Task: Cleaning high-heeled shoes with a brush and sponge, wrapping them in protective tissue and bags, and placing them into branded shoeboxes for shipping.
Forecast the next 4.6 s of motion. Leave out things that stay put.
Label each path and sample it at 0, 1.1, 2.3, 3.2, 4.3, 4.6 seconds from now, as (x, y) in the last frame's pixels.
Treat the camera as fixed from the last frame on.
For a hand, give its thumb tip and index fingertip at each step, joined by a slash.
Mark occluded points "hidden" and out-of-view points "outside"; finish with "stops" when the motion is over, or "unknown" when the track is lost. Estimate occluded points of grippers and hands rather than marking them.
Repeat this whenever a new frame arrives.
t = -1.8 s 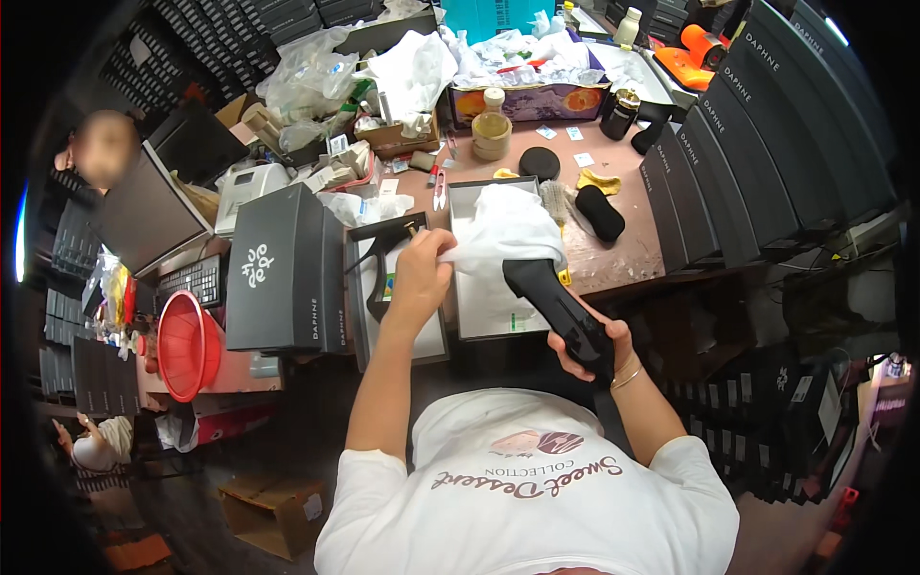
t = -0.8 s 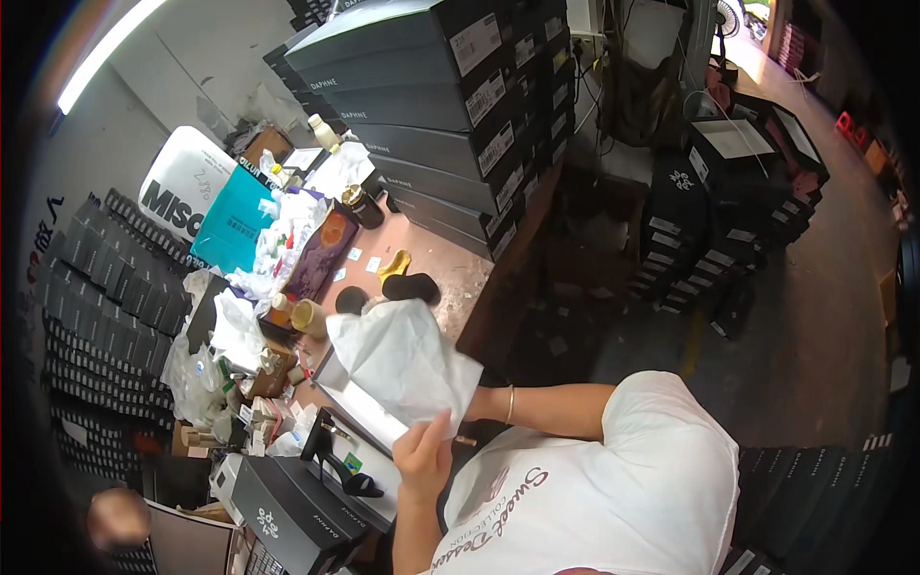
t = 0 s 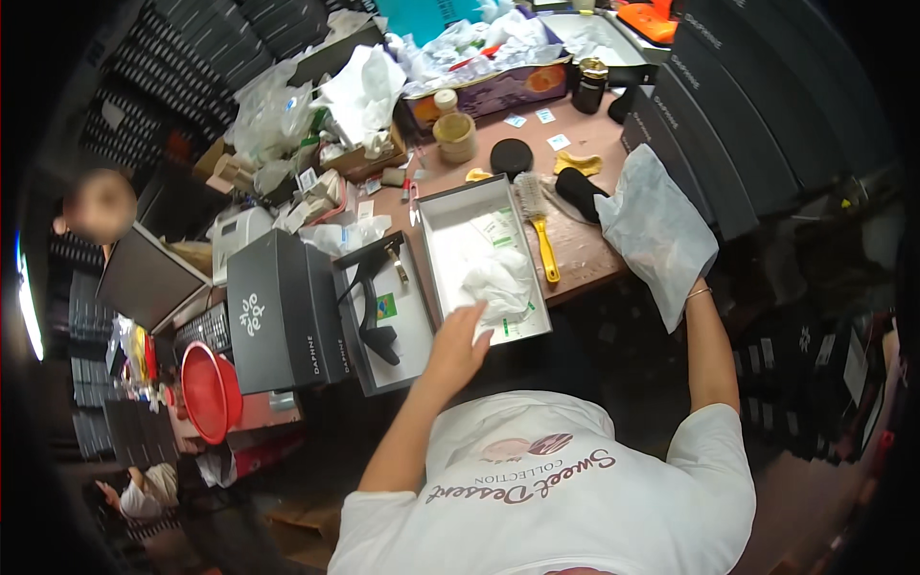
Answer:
white fabric shoe bag: (657, 234) (620, 220) stops
black high-heeled shoe: (371, 299) (371, 299) (387, 309) (350, 358) (454, 368) (500, 314)
white fabric shoe bag: (496, 285) (456, 342) (450, 394) (447, 362) (433, 442) (306, 331)
left hand: (494, 336)/(492, 302) (363, 408)/(371, 393) (430, 423)/(413, 408) (389, 374)/(380, 356) (405, 454)/(412, 432) (260, 361)/(247, 343)
right hand: (659, 222)/(667, 204) (483, 338)/(477, 333) (395, 334)/(378, 284) (437, 374)/(382, 318) (517, 432)/(476, 377) (531, 381)/(507, 318)

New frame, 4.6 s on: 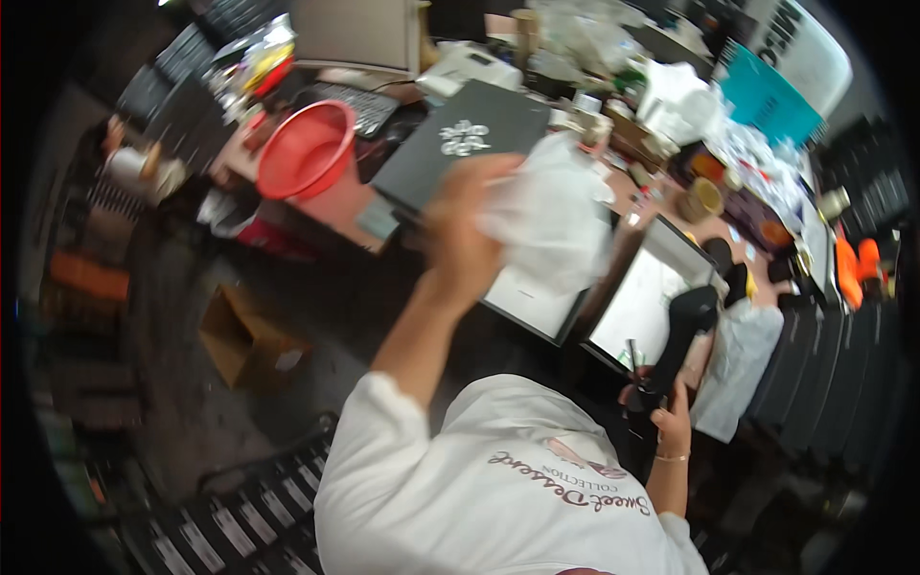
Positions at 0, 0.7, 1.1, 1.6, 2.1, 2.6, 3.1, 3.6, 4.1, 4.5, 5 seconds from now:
black high-heeled shoe: (673, 352) (600, 346) (656, 355) (665, 360) (640, 361) (631, 361) (651, 354) (618, 354) (624, 360) (628, 364) (633, 370)
white fabric shoe bag: (553, 216) (629, 272) (611, 292) (624, 294) (619, 278) (641, 277) (637, 267) (648, 283) (633, 326) (616, 295) (667, 303)
left hand: (524, 196)/(511, 167) (617, 241)/(627, 230) (562, 255)/(556, 247) (590, 327)/(593, 289) (598, 265)/(608, 239) (587, 273)/(607, 262) (594, 273)/(616, 255) (610, 332)/(640, 315) (662, 332)/(675, 300) (638, 418)/(658, 404) (611, 330)/(594, 337)
right hand: (650, 415)/(654, 356) (634, 436)/(615, 344) (682, 386)/(642, 352) (688, 394)/(644, 354) (664, 400)/(620, 341) (629, 391)/(621, 326) (663, 370)/(622, 344) (608, 352)/(609, 321) (571, 377)/(580, 337) (566, 387)/(587, 344) (629, 351)/(637, 333)

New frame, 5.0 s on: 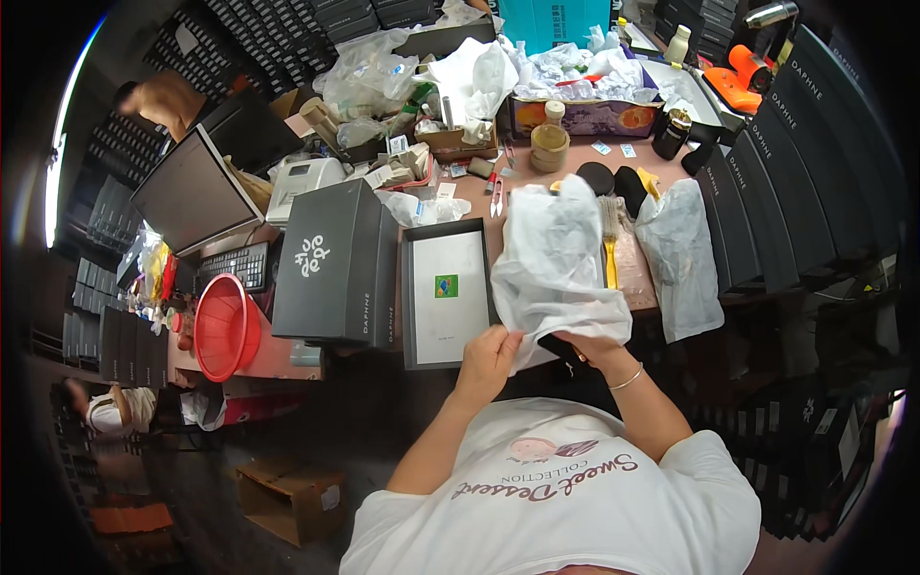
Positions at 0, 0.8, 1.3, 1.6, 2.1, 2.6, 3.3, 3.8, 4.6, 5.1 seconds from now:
white fabric shoe bag: (680, 256) (680, 256) (680, 256) (680, 256) (680, 256) (680, 256) (680, 256) (675, 256) (634, 241) (592, 292)
white fabric shoe bag: (555, 267) (579, 297) (486, 270) (494, 247) (565, 259) (555, 296) (543, 292) (552, 295) (556, 323) (556, 323)
left hand: (515, 329)/(509, 342) (547, 392)/(538, 362) (449, 285)/(442, 272) (482, 282)/(466, 260) (566, 323)/(553, 298) (535, 350)/(532, 315) (532, 349)/(531, 316) (564, 308)/(539, 307) (591, 243)/(621, 245) (551, 278)/(569, 198)
right hand: (549, 332)/(548, 311) (567, 303)/(565, 270) (572, 336)/(583, 289) (555, 319)/(552, 287) (563, 291)/(560, 275) (557, 295)/(555, 301) (546, 281)/(556, 252) (698, 323)/(712, 307) (587, 317)/(572, 300) (677, 336)/(644, 292)

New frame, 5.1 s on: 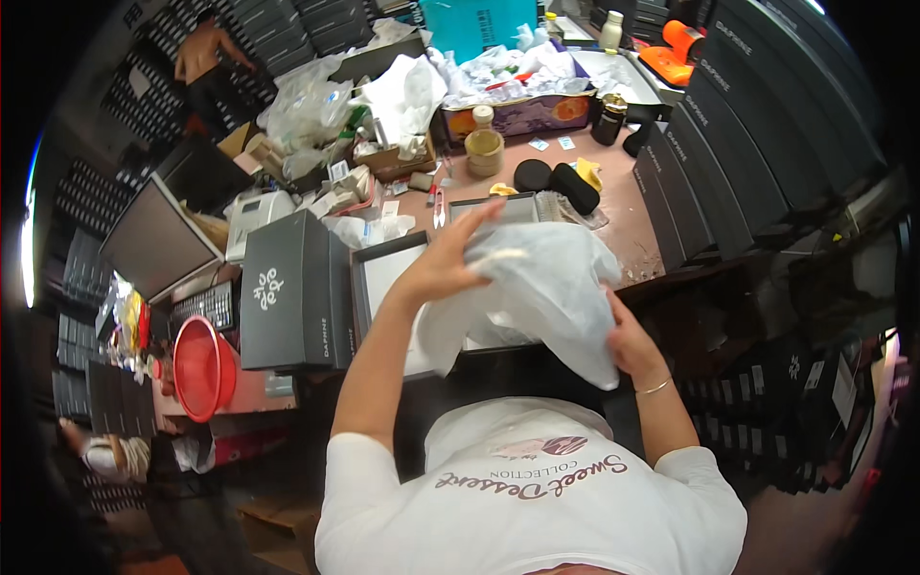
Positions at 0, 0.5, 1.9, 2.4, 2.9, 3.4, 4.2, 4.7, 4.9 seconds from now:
white fabric shoe bag: (535, 287) (509, 240) (473, 243) (481, 252) (479, 252) (482, 253) (482, 253) hidden hidden
dark grey shoebox base: (496, 295) (496, 295) (496, 295) (496, 295) (496, 295) (487, 266) (493, 268) (492, 284) (484, 289)
grey Daphne shoebox lid: (391, 295) (391, 295) (391, 295) (391, 295) (391, 295) (391, 295) (380, 278) (487, 271) (483, 276)
left hand: (491, 279)/(497, 200) (497, 232)/(510, 228) (525, 270)/(504, 252) (460, 254)/(443, 227) (456, 261)/(452, 244) (497, 318)/(510, 306) (359, 325)/(378, 311) (452, 307)/(443, 296) (444, 311)/(458, 311)
right hand: (624, 318)/(590, 279) (524, 261)/(526, 247) (510, 244)/(511, 230) (511, 281)/(495, 258) (506, 274)/(501, 266) (548, 301)/(546, 292) (559, 281)/(565, 248) (521, 275)/(536, 275) (518, 279)/(523, 280)

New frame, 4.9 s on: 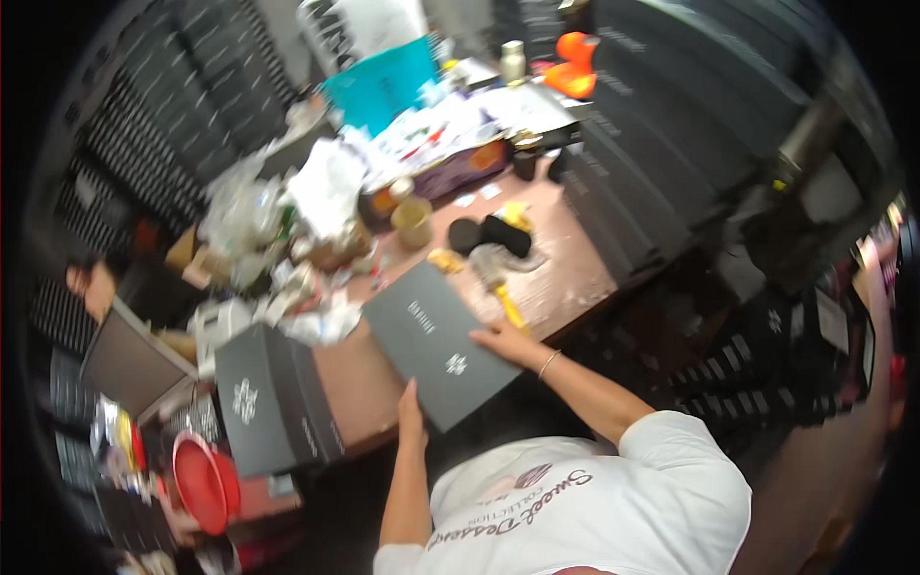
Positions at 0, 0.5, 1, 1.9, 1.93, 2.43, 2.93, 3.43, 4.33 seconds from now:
dark grey shoebox base: (443, 355) (499, 127) (720, 34) hidden hidden hidden hidden hidden hidden
grey Daphne shoebox lid: (438, 342) (491, 96) outside hidden hidden hidden hidden hidden hidden
dark grey shoebox base: (290, 398) hidden hidden (459, 369) (457, 364) (434, 345) (442, 345) (436, 347) (431, 339)
grey shoebox lid with large white logo: (252, 401) (252, 401) (252, 401) (439, 341) (439, 337) (355, 396) (365, 394) stops
navy high-heeled sandal: hidden hidden hidden hidden hidden (459, 343) (459, 343) (459, 343) (446, 304)
left hand: (411, 385)/(425, 380) (355, 233)/(404, 168) (298, 343)/(269, 300) (414, 400)/(412, 388) (410, 394)/(411, 379) (337, 424)/(316, 411) (441, 392)/(429, 376) (469, 429)/(437, 404) (435, 426)/(431, 413)
right hand: (471, 337)/(477, 335) (680, 277)/(741, 163) (775, 207)/(763, 196) (482, 329)/(481, 335) (488, 316)/(482, 326) (445, 438)/(438, 423) (467, 411)/(475, 401) (482, 408)/(476, 394) (463, 358)/(468, 339)

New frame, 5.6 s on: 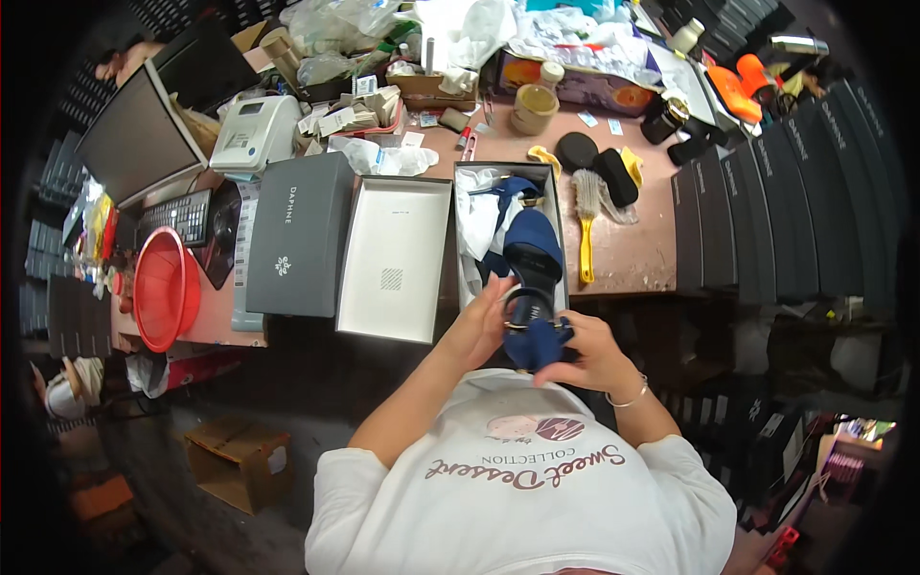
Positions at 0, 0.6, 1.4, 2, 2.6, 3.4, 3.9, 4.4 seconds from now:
navy high-heeled sandal: (533, 287) (467, 277) (421, 274) (417, 248) (417, 248) (417, 248) hidden hidden
navy high-heeled sandal: (506, 208) (506, 208) (506, 208) (490, 228) (455, 186) (393, 272) (394, 235) (412, 230)
yellow-handled brush: (586, 223) (586, 223) (586, 223) (586, 223) (586, 223) (586, 223) (611, 228) (494, 360)
left hand: (500, 279)/(521, 275) (466, 296)/(433, 255) (410, 275)/(406, 252) (489, 249)/(476, 240) (468, 173)/(475, 185) (409, 258)/(414, 234) (377, 214)/(411, 213) (414, 204)/(442, 216)
right hand: (538, 385)/(552, 344) (520, 340)/(508, 337) (491, 312)/(484, 300) (499, 281)/(498, 274) (513, 275)/(507, 265) (560, 263)/(567, 242) (602, 247)/(607, 233) (601, 285)/(582, 261)

